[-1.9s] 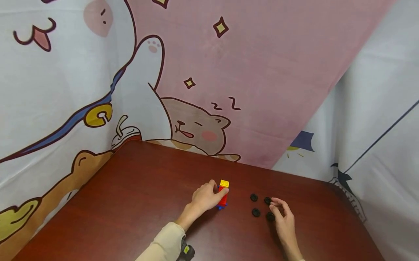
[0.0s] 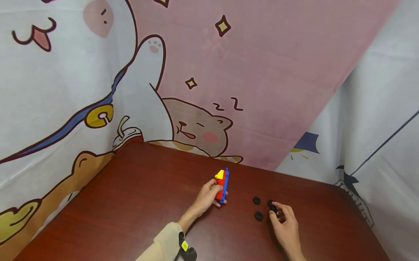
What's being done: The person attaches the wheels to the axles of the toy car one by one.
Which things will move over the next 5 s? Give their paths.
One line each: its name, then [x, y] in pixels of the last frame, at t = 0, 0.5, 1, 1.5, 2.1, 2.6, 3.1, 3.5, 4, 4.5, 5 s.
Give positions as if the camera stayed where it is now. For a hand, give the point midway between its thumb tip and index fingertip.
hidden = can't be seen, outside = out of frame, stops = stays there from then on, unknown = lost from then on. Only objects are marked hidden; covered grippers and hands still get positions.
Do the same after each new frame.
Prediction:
black toy wheel: [274, 208] [275, 206] [275, 205] [277, 204] [276, 203] [275, 203] [272, 202] [268, 201] [261, 199] [257, 197] [248, 196]
right hand: [277, 207] [279, 204] [280, 203] [281, 203] [280, 202] [279, 202] [276, 201] [272, 200] [265, 199] [261, 198] [252, 196]

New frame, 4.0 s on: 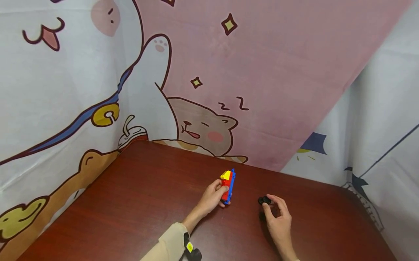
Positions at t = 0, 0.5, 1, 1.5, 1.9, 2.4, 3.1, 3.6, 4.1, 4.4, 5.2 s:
black toy wheel: [266, 200] [262, 198] [253, 197] [252, 197] [245, 195] [231, 191] [227, 194] [230, 193] stops
right hand: [270, 200] [266, 199] [257, 197] [256, 197] [248, 195] [233, 191] [230, 194] [231, 193] [233, 192] [232, 192] [238, 188]

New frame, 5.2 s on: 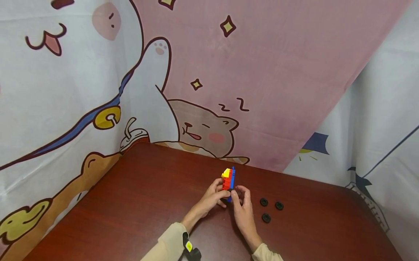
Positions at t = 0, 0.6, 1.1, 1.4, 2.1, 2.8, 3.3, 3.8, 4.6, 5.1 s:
red, yellow and blue toy car: [228, 185] [228, 186] [228, 185] [227, 184] [226, 185] [227, 188] [229, 193] [228, 196] stops
black toy wheel: [232, 194] hidden hidden hidden [228, 194] [229, 196] [230, 203] [232, 207] [229, 206] [229, 205]
right hand: [240, 189] [237, 189] [237, 189] [237, 189] [235, 191] [240, 190] [238, 192] [236, 193] [248, 195] [271, 201]

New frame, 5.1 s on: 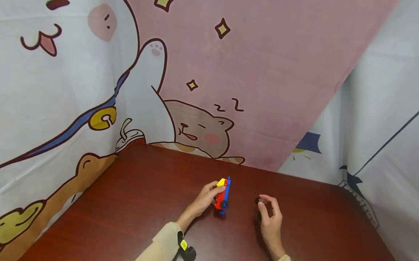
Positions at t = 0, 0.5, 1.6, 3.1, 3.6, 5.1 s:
black toy wheel: [260, 217] [260, 217] [261, 217] [253, 198] [248, 194] [236, 182]
right hand: [266, 200] [279, 199] [264, 217] [256, 198] [251, 193] [237, 182]

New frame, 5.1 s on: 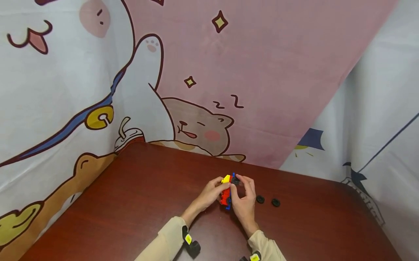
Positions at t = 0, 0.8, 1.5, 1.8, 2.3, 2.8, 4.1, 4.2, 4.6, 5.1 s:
black toy wheel: [230, 202] [229, 203] [227, 204] [224, 206] [222, 205] [222, 206] [222, 205] [222, 205] [224, 205] [225, 203]

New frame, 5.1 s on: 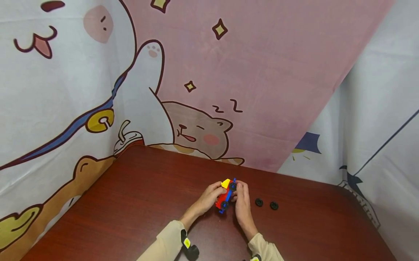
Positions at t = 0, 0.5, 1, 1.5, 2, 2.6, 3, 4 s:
red, yellow and blue toy car: [225, 195] [224, 190] [226, 191] [231, 187] [230, 188] [228, 183] [230, 185] [230, 180]
black toy wheel: [225, 205] [227, 200] [228, 200] [233, 197] [234, 197] hidden hidden hidden
black toy wheel: [233, 186] [232, 181] [233, 181] [240, 179] [239, 178] [235, 175] hidden hidden
right hand: [241, 184] [233, 192] [234, 192] [239, 189] stops

